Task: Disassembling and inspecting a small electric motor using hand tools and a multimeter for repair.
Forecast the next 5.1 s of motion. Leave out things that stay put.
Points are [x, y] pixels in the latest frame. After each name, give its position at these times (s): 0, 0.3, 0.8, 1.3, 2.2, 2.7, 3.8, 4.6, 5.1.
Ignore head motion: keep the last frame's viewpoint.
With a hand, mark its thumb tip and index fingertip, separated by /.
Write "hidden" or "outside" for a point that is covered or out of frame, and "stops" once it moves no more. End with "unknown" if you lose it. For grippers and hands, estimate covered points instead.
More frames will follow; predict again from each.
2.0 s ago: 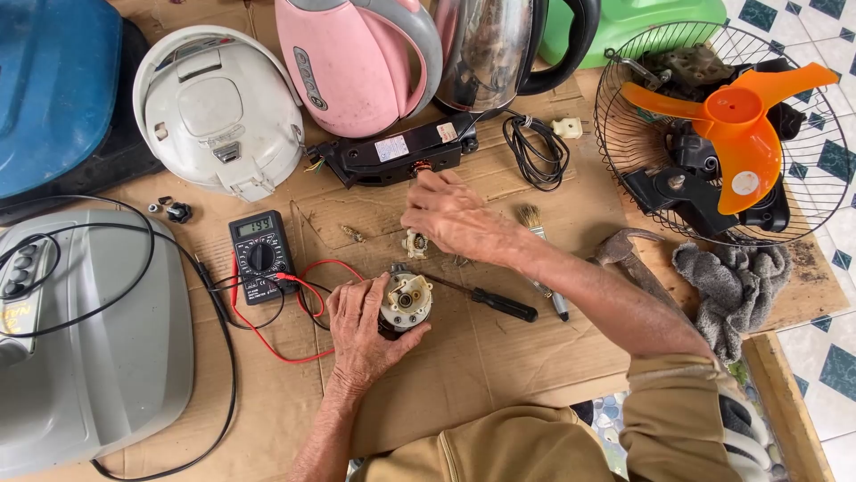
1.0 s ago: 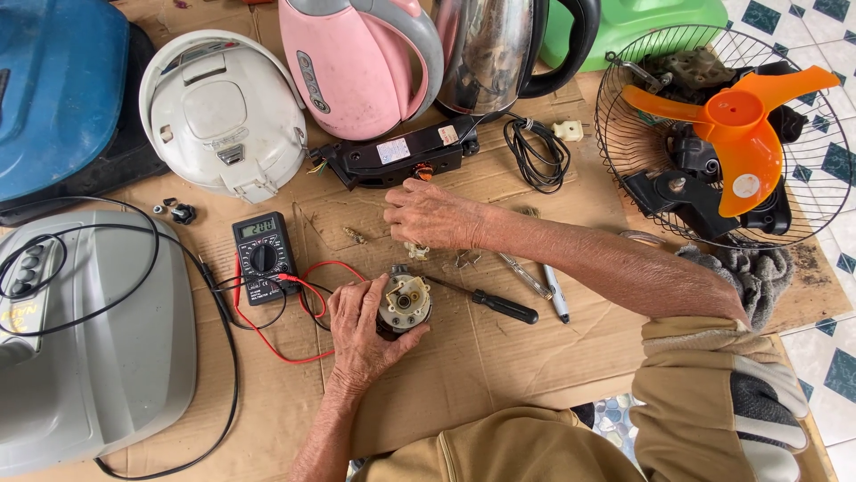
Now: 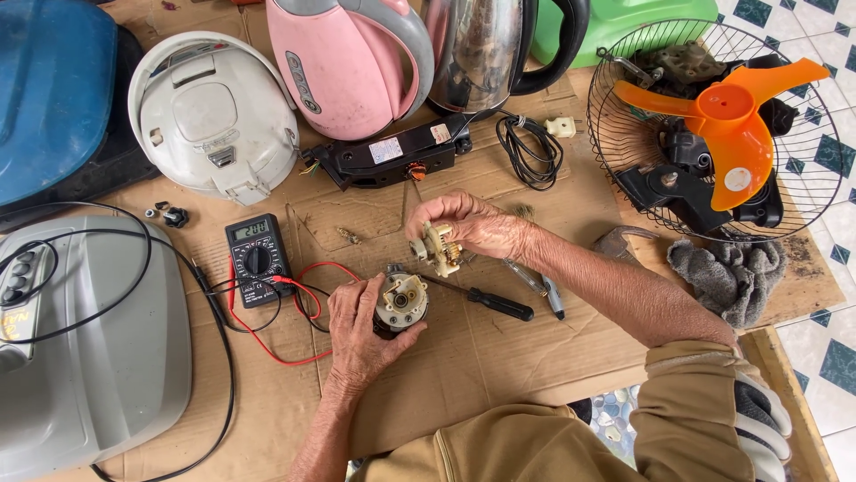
small round electric motor: [401, 301] [402, 302] [412, 305] [429, 303] [419, 294] stops
cream plastic gearbox cover with gear: [436, 249] [434, 252] [410, 256] [418, 265] [423, 273] [431, 278] [431, 279] [448, 270] [435, 270]
left hand: [425, 320]/[383, 277] [424, 321]/[382, 278] [434, 319]/[394, 273] [447, 316]/[412, 282] [448, 308]/[408, 268] [446, 310]/[408, 266] [442, 298]/[401, 261] [444, 301]/[403, 263] [445, 304]/[401, 271]
right hand: [431, 226]/[419, 235] [429, 232]/[418, 242] [428, 230]/[424, 228] [439, 252]/[431, 245] [447, 276]/[443, 275] [452, 290]/[455, 276] [441, 302]/[441, 281] [464, 279]/[457, 247] [440, 284]/[443, 248]

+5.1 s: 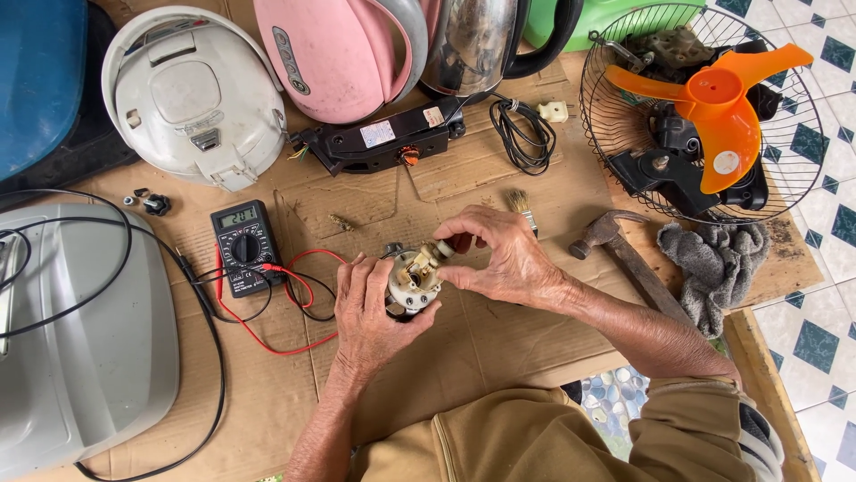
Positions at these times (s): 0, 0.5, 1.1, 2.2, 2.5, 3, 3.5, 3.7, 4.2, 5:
small round electric motor: [411, 285] [409, 277] [404, 280] [395, 272] [390, 272] [393, 274] [392, 275] [393, 276] [393, 275] [400, 269]
cream plastic gearbox cover with gear: [428, 260] [445, 248] [421, 263] [436, 239] [437, 235] [402, 253] [394, 260] [394, 261] [391, 261] [403, 251]
left hand: [438, 295]/[393, 261] [431, 293]/[391, 260] [426, 283]/[392, 258] [418, 293]/[376, 248] [419, 301]/[371, 247] [414, 291]/[375, 245] [411, 291]/[376, 245] [411, 292]/[378, 245] [415, 287]/[381, 246] [429, 286]/[380, 245]
right hand: [434, 274]/[437, 237] [449, 264]/[454, 229] [424, 273]/[425, 246] [444, 234]/[442, 219] [443, 232]/[443, 216] [406, 264]/[413, 234] [395, 275]/[397, 247] [394, 274]/[401, 249] [401, 275]/[403, 250] [412, 257]/[413, 229]

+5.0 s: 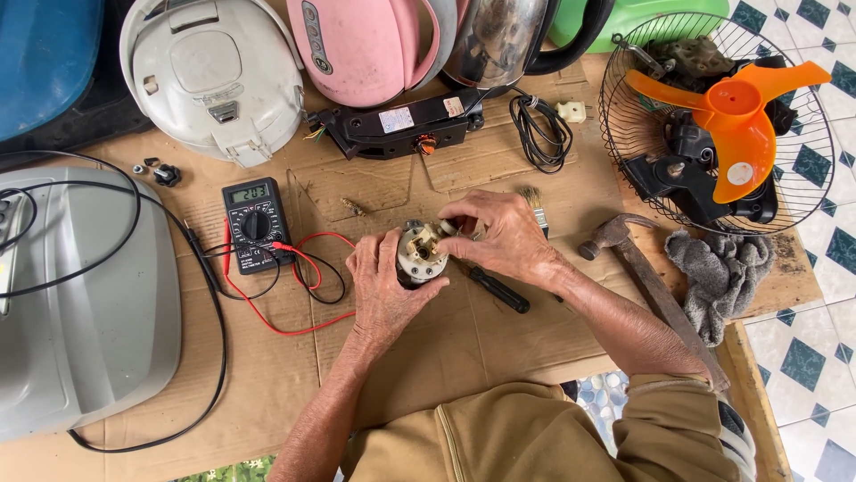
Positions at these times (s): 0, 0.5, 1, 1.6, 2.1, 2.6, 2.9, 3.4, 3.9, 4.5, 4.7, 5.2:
small round electric motor: [420, 257] [423, 257] [421, 258] [413, 259] [410, 259] [415, 260] [408, 264] [411, 267] [412, 276] stops
cream plastic gearbox cover with gear: [431, 238] [435, 236] [437, 239] [418, 246] [413, 247] [423, 265] stops
black-handled screwdriver: [487, 280] [487, 280] [487, 280] [487, 280] [487, 280] [487, 280] [487, 280] [487, 280] [495, 287] [503, 280] [523, 263] [530, 278]
clear-handled tester screwdriver: [531, 255] [531, 255] [531, 255] [531, 255] [531, 255] [531, 255] [531, 255] [546, 250] [505, 279] [517, 271] [545, 256] [568, 269]
left hand: [448, 277]/[403, 232] [454, 278]/[405, 230] [450, 280]/[403, 234] [438, 275]/[402, 233] [431, 278]/[400, 231] [442, 282]/[399, 234] [436, 290]/[395, 241] [438, 298]/[399, 246] [431, 307]/[393, 264] [441, 324]/[384, 239] [454, 352]/[410, 302] [528, 284]/[541, 283]
right hand: [437, 245]/[439, 218] [446, 233]/[447, 207] [443, 245]/[443, 215] [423, 255]/[428, 233] [428, 260]/[432, 237] [497, 229]/[502, 195] [532, 250]/[539, 239] [526, 270]/[541, 267] [499, 295]/[511, 295] [507, 293]/[507, 289] [529, 285]/[520, 288] [523, 313]/[539, 280]

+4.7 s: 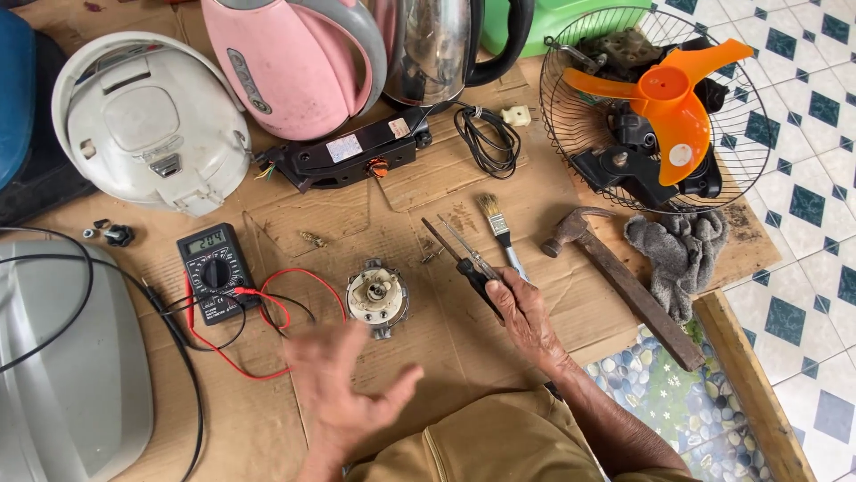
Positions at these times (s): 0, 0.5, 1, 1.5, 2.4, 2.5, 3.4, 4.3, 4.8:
cream plastic gearbox cover with gear: [376, 291] [376, 291] [376, 291] [376, 291] [376, 291] [376, 291] [366, 284] [361, 285] [263, 311]
black-handled screwdriver: [468, 269] [468, 284] [494, 282] [529, 289] [452, 205] [453, 204] [438, 212] [439, 210] [349, 213]
clear-handled tester screwdriver: [479, 261] [493, 273] [522, 273] [529, 279] [414, 206] [412, 209] [415, 205] [404, 207] [315, 204]
left hand: [416, 365]/[366, 321] [487, 286]/[500, 284] [494, 276]/[509, 276] [497, 274]/[511, 274] [364, 328]/[327, 304] [384, 310]/[330, 282] [388, 291]/[343, 288] [382, 294]/[340, 284] [293, 325]/[245, 317]
right hand: [490, 286]/[484, 290] [486, 315]/[498, 281] [489, 358]/[537, 289] [492, 273]/[485, 250] [440, 209]/[426, 205] [442, 209]/[427, 205] [431, 220]/[420, 213] [418, 220]/[412, 212] [335, 212]/[325, 210]

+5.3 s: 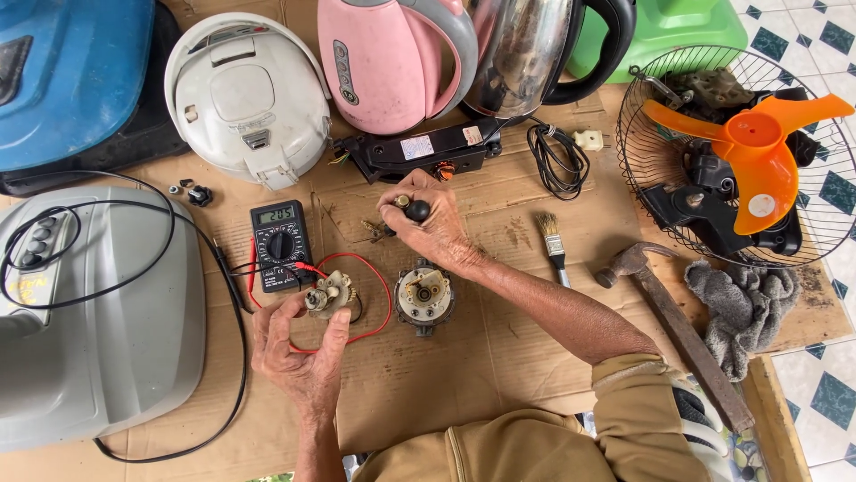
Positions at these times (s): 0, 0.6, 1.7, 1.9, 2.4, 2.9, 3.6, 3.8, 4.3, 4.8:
black-handled screwdriver: [411, 214] [421, 205] [443, 210] [438, 217] [416, 219] [399, 227] [439, 207] [445, 206] [419, 229] [403, 246]
clear-handled tester screwdriver: [399, 204] [406, 205] [435, 198] [424, 205] [397, 213] [388, 218] [419, 203] [426, 200] [404, 223] [390, 237]
small greasy gear shaft: [373, 229] [362, 235] [369, 235] [369, 235] [369, 238] [368, 242] [382, 249] [382, 249] [376, 254] [383, 258]
right hand: [388, 212]/[381, 209] [403, 193]/[398, 192] [425, 215]/[421, 210] [417, 214]/[412, 210] [396, 220]/[386, 215] [378, 228]/[378, 225] [412, 207]/[408, 208] [417, 206]/[414, 205] [393, 230]/[389, 229] [379, 247]/[381, 244]

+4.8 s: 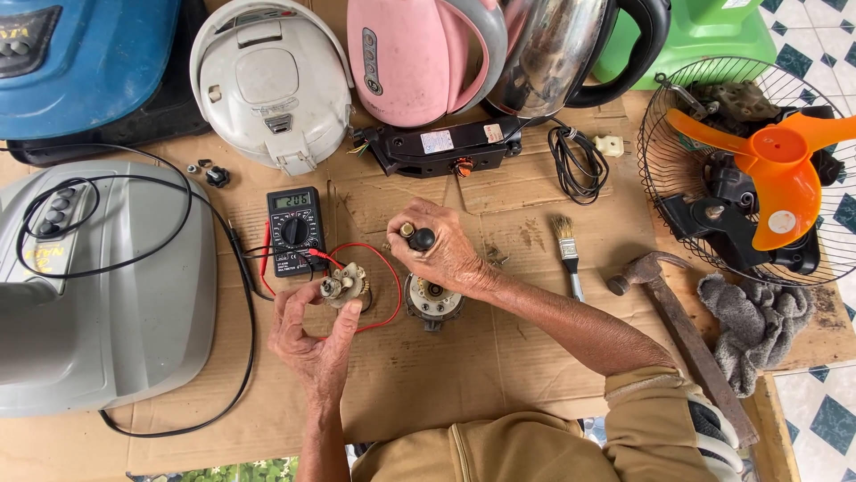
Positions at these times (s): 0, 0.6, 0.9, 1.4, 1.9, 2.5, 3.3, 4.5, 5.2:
cream plastic gearbox cover with gear: [345, 285] [346, 284] [354, 285] [357, 286] [367, 287] [377, 290] [375, 279] [432, 283] [437, 278]
black-handled screwdriver: [420, 241] [486, 233] [499, 271] [459, 250] [465, 254] [519, 255] [532, 235] [533, 253] [536, 254]
clear-handled tester screwdriver: [407, 232] [466, 222] [480, 259] [442, 244] [447, 247] [505, 244] [521, 221] [521, 225] [528, 240]
small greasy gear shaft: [401, 252] [411, 257] [434, 286] [432, 286] [433, 288] [434, 289] [431, 288] hidden hidden
left hand: [359, 305]/[326, 286] [361, 305]/[327, 285] [367, 307]/[334, 285] [372, 309]/[337, 286] [382, 310]/[349, 284] [389, 312]/[360, 286] [373, 302]/[358, 282] [441, 310]/[410, 270] [449, 296]/[421, 269]
right hand: [395, 241]/[398, 238] [439, 235]/[439, 234] [460, 270]/[461, 269] [433, 259]/[432, 261] [435, 261]/[436, 260] [482, 255]/[481, 255] [523, 217]/[514, 216] [537, 254]/[519, 245] [541, 249]/[520, 235]

